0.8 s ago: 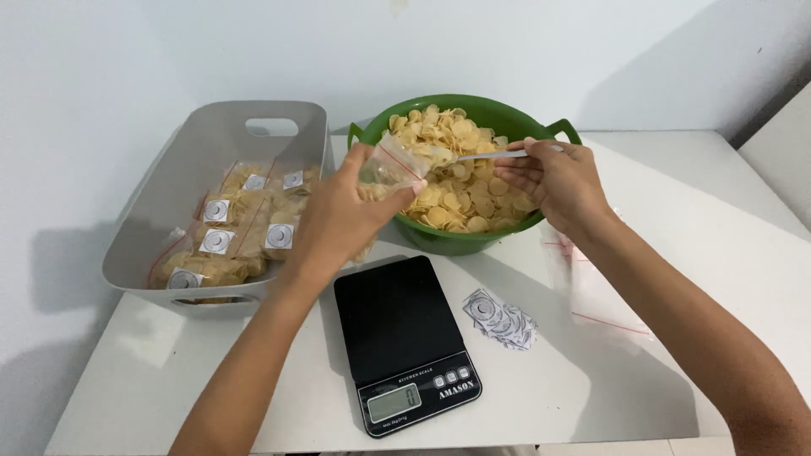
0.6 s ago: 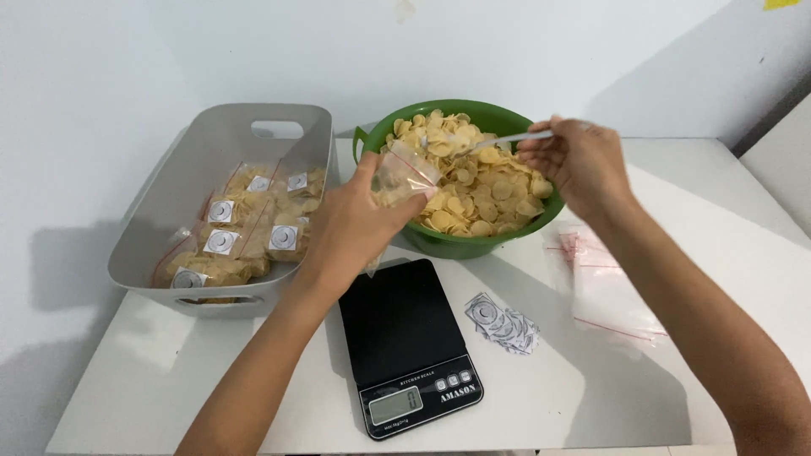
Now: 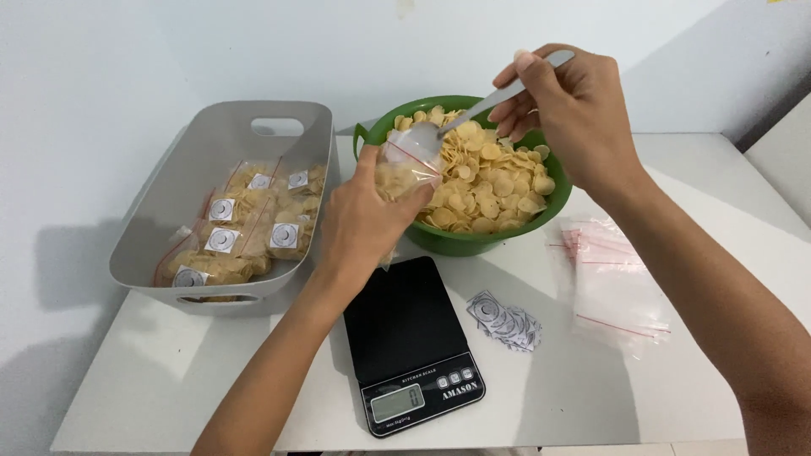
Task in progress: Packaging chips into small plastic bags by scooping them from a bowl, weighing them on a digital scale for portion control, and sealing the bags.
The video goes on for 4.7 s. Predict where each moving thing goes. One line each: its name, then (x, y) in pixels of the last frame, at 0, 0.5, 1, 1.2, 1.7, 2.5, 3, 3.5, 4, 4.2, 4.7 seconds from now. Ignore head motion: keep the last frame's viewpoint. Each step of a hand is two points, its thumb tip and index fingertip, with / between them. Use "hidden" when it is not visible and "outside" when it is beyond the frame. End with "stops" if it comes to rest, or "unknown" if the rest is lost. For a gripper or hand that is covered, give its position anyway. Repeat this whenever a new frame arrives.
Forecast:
gray spoon: (488, 103) (526, 124) (497, 166) (493, 175) (503, 154) (494, 109) (501, 191) (496, 202) stops
clear zip bag of chips: (400, 184) (392, 183) (393, 183) (397, 180) (397, 184) (396, 183) (370, 176) (366, 218) (385, 283) (394, 300) (405, 317)
left hand: (433, 186)/(374, 146) (425, 188)/(380, 159) (432, 188)/(385, 164) (442, 192)/(396, 170) (437, 194)/(392, 171) (425, 190)/(383, 167) (417, 161)/(349, 136) (395, 233)/(334, 202) (405, 297)/(359, 247) (408, 295)/(365, 263) (405, 305)/(370, 282)
right hand: (520, 52)/(496, 90) (565, 62)/(541, 98) (517, 138)/(500, 155) (515, 154)/(505, 168) (539, 129)/(522, 143) (540, 93)/(519, 100) (516, 220)/(512, 213) (509, 252)/(516, 205) (399, 279)/(398, 264) (405, 282)/(404, 279) (407, 293)/(413, 283)

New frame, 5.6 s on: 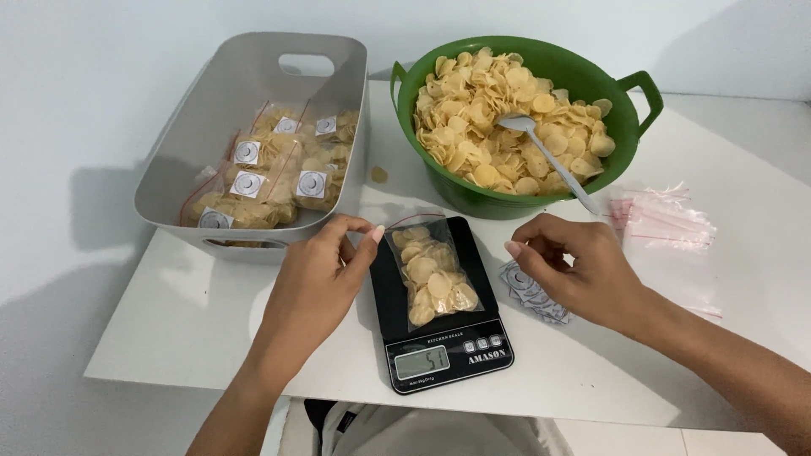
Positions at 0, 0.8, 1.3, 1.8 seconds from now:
clear zip bag of chips: (431, 271) (432, 271) (436, 272) (477, 243)
left hand: (378, 231)/(371, 235) (407, 206)/(407, 192) (426, 209)/(421, 222) (478, 189)/(496, 195)
right hand: (516, 243)/(512, 244) (513, 250)/(504, 247) (517, 263)/(504, 260) (524, 224)/(502, 212)

